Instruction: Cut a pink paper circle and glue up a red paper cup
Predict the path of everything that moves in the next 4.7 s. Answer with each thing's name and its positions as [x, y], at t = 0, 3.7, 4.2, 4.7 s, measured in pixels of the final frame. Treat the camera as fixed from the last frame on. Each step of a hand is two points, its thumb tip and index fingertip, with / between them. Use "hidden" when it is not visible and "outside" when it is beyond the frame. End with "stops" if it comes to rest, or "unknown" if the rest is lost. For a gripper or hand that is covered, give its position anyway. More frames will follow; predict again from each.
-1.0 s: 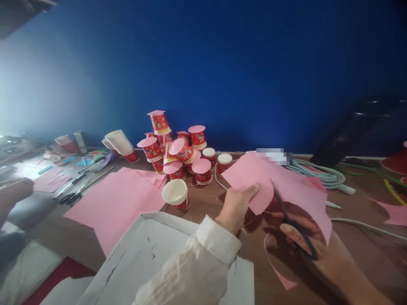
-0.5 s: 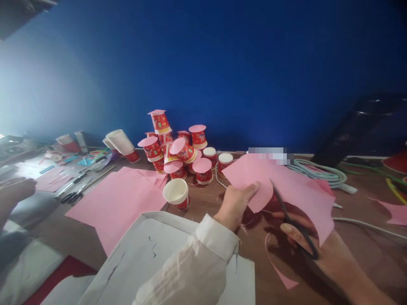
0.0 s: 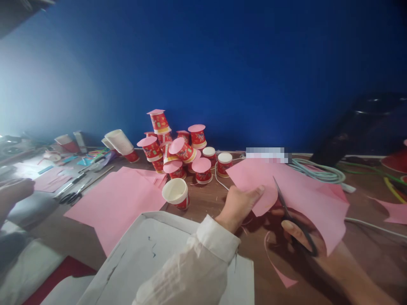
black-handled scissors: [289, 219] hidden [276, 248] [297, 228]
pink paper sheet: [289, 189] [292, 194] [282, 187] [281, 184]
left hand: [263, 187]/[260, 189] [257, 178]/[254, 180] [247, 179]/[246, 181] [253, 179]/[248, 182]

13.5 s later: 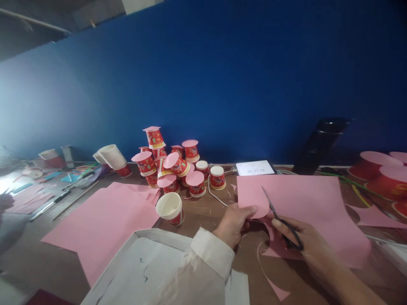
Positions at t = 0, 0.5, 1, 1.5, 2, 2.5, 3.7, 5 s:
black-handled scissors: [278, 218] [279, 219] [279, 219] [281, 220] [277, 223] [278, 226] [279, 228] [281, 232]
pink paper sheet: [301, 208] [301, 208] [301, 209] [301, 209] [293, 209] [294, 211] [294, 213] [294, 216]
left hand: [262, 206]/[255, 206] [262, 205]/[254, 207] [260, 205]/[251, 207] [261, 203]/[253, 204] [257, 200]/[252, 201] [257, 202]/[251, 204] [257, 203]/[250, 203] [254, 205]/[248, 203]
right hand: [271, 219]/[270, 228] [271, 221]/[269, 229] [271, 222]/[266, 219] [274, 221]/[268, 221] [270, 226]/[264, 223] [270, 228]/[264, 225] [271, 232]/[265, 227] [271, 235]/[267, 232]

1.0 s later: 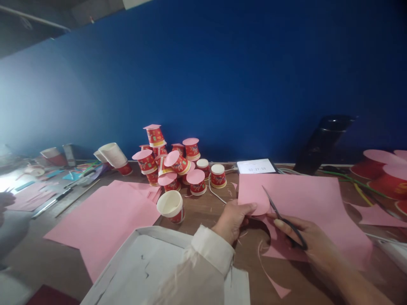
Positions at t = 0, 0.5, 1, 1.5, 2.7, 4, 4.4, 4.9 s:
black-handled scissors: [280, 218] [282, 218] [278, 221] [279, 224] [280, 226] [281, 230] [281, 231] [281, 222]
pink paper sheet: [303, 208] [303, 207] [294, 208] [295, 210] [295, 211] [295, 215] [294, 216] [298, 213]
left hand: [261, 203]/[252, 206] [262, 201]/[254, 203] [258, 199]/[253, 200] [258, 201]/[252, 202] [258, 201]/[251, 201] [255, 203]/[249, 201] [253, 205]/[247, 202] [242, 184]/[239, 192]
right hand: [272, 220]/[267, 217] [275, 219]/[269, 219] [271, 224]/[265, 221] [271, 226]/[264, 223] [272, 231]/[266, 226] [272, 233]/[268, 230] [273, 235]/[267, 230] [270, 224]/[266, 219]

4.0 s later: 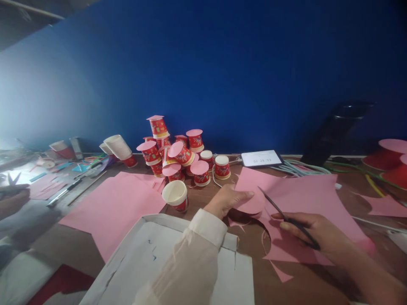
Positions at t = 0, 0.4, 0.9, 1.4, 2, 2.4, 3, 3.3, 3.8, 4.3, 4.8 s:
black-handled scissors: [286, 219] [286, 220] [286, 212] [280, 208] [275, 203] [271, 200] [277, 201] [278, 202] stops
left hand: [260, 193]/[253, 191] [258, 194]/[251, 193] [246, 175]/[243, 182] [254, 178]/[255, 182] [258, 182]/[254, 185] [259, 182]/[253, 185] [262, 184]/[256, 186] stops
right hand: [277, 222]/[272, 220] [277, 224]/[271, 219] [274, 213]/[271, 209] [270, 209]/[265, 202] [267, 205]/[262, 201] [262, 200]/[259, 197] [269, 204]/[264, 200] [270, 205]/[264, 200] [273, 206]/[271, 201] [272, 206]/[268, 201] [277, 206]/[268, 200]

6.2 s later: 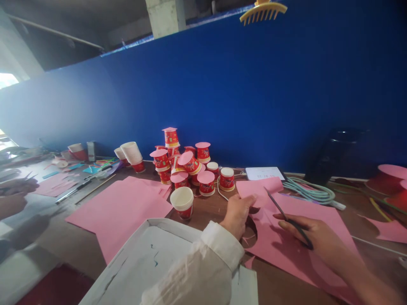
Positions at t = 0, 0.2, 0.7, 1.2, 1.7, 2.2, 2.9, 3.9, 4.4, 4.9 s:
left hand: [262, 194]/[254, 195] [261, 191]/[254, 196] [262, 192]/[255, 204] [266, 196]/[258, 206] [266, 197]/[258, 206] [266, 197]/[258, 206] [263, 197]/[258, 202] [268, 202]/[263, 205] [267, 201]/[262, 206] [273, 198]/[262, 205]
right hand: [281, 221]/[274, 216] [280, 220]/[272, 216] [272, 223]/[267, 217] [274, 219]/[269, 215] [274, 220]/[270, 215] [274, 220]/[270, 215] [277, 222]/[271, 216] [277, 220]/[272, 214] [278, 220]/[274, 215] [280, 221]/[275, 216]

